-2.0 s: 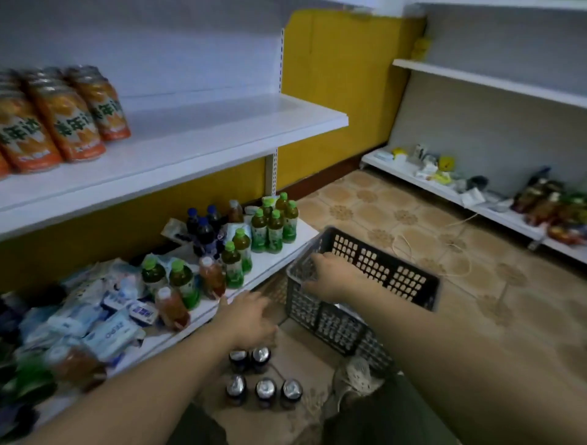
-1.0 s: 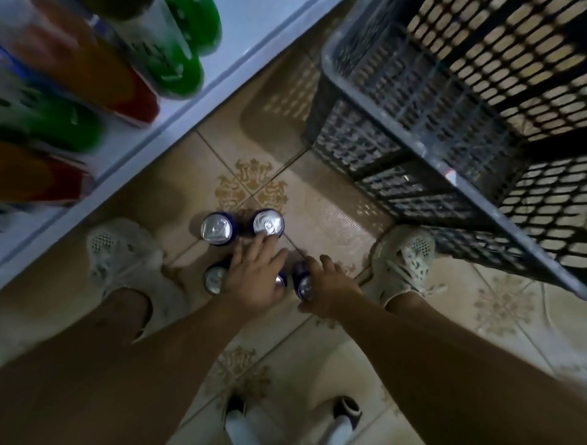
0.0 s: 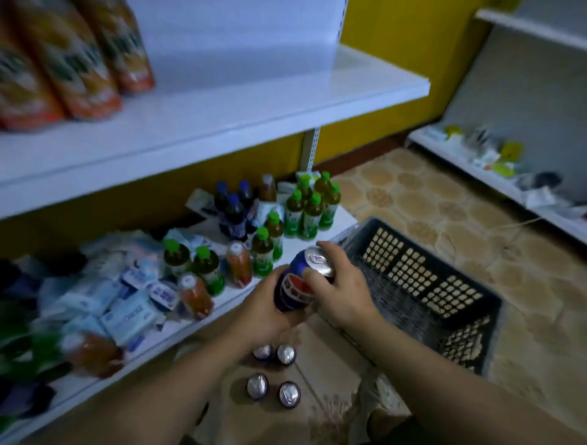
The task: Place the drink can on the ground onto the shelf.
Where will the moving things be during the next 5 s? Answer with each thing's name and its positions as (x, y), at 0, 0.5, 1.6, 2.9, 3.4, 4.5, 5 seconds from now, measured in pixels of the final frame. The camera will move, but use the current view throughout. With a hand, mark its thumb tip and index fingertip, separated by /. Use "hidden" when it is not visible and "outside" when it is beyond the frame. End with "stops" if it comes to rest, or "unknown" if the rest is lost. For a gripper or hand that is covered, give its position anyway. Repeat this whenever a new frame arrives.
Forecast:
blue Pepsi can: (303, 279) outside outside outside outside stops
left hand: (310, 314)/(300, 268) (144, 240)/(85, 151) outside outside outside (291, 386)/(287, 356) (275, 366)/(268, 348)
right hand: (303, 266)/(316, 236) (37, 55)/(60, 18) outside outside outside (314, 328)/(325, 307) (284, 359)/(290, 339)

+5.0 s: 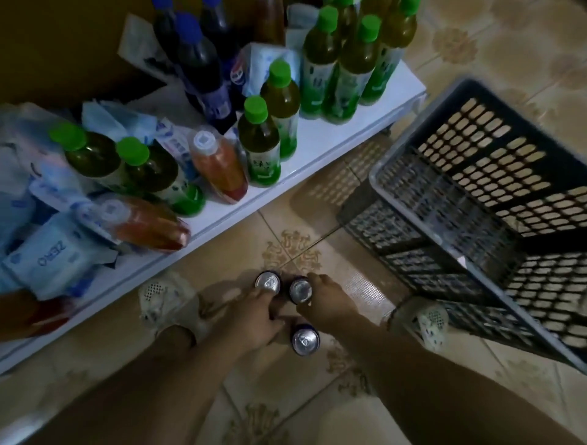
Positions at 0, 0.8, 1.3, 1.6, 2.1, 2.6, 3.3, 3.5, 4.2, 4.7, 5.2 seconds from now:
blue Pepsi can: (300, 291) (287, 304) hidden hidden hidden hidden hidden hidden hidden hidden hidden
left hand: (286, 319)/(276, 287) (290, 348)/(286, 275) unknown
right hand: (298, 306)/(308, 274) (273, 337)/(304, 249) unknown

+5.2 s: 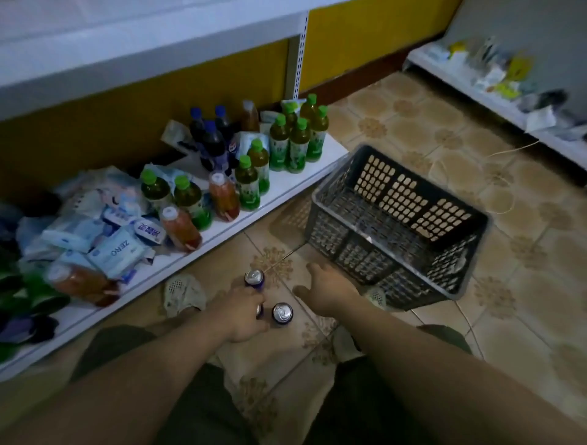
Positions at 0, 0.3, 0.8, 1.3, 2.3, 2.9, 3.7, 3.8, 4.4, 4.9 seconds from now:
blue Pepsi can: (282, 315) (282, 315) (277, 311) (258, 252) hidden outside outside outside outside outside
left hand: (272, 323)/(266, 305) (261, 310)/(258, 296) (257, 314)/(252, 300) (266, 278)/(257, 241) outside outside outside outside outside (59, 178)/(58, 132)
right hand: (295, 284)/(310, 262) (279, 298)/(290, 287) (276, 314)/(277, 298) (252, 247)/(266, 217) unknown

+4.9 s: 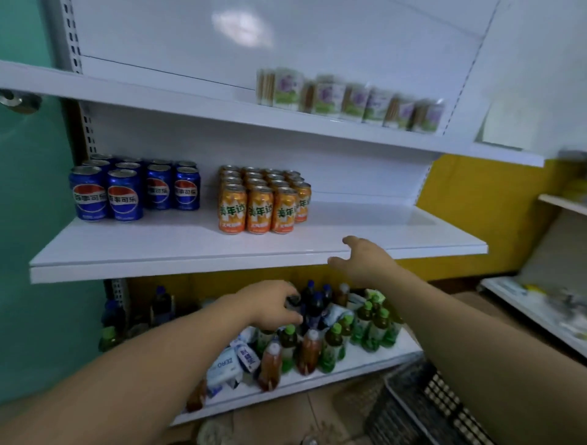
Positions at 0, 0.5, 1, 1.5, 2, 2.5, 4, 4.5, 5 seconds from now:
blue Pepsi can: hidden outside outside outside (321, 402) (302, 291) (167, 208) (157, 198) (156, 197)
left hand: (305, 317)/(299, 295) (364, 431)/(356, 409) outside outside (323, 420)/(322, 395) (311, 325)/(303, 289) (166, 245)/(157, 229) stops
right hand: (327, 254)/(344, 234) (393, 377)/(406, 366) (341, 435)/(354, 426) outside/(304, 436) (322, 392)/(327, 378) (314, 270)/(319, 250) (158, 194)/(170, 176) (146, 186)/(160, 168) (142, 194)/(160, 168)

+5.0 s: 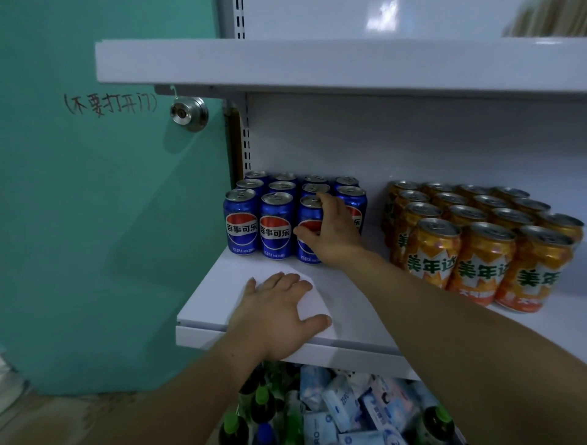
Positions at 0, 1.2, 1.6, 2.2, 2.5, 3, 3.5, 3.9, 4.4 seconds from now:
blue Pepsi can: outside outside outside outside outside outside (469, 357) (386, 296) (364, 269)
left hand: (325, 313)/(311, 276) outside outside outside outside outside (476, 416)/(445, 332) (344, 322)/(321, 295) (334, 311)/(312, 275)
right hand: (296, 226)/(319, 190) outside outside outside outside outside (461, 324)/(477, 260) (371, 275)/(383, 233) (344, 269)/(369, 217)

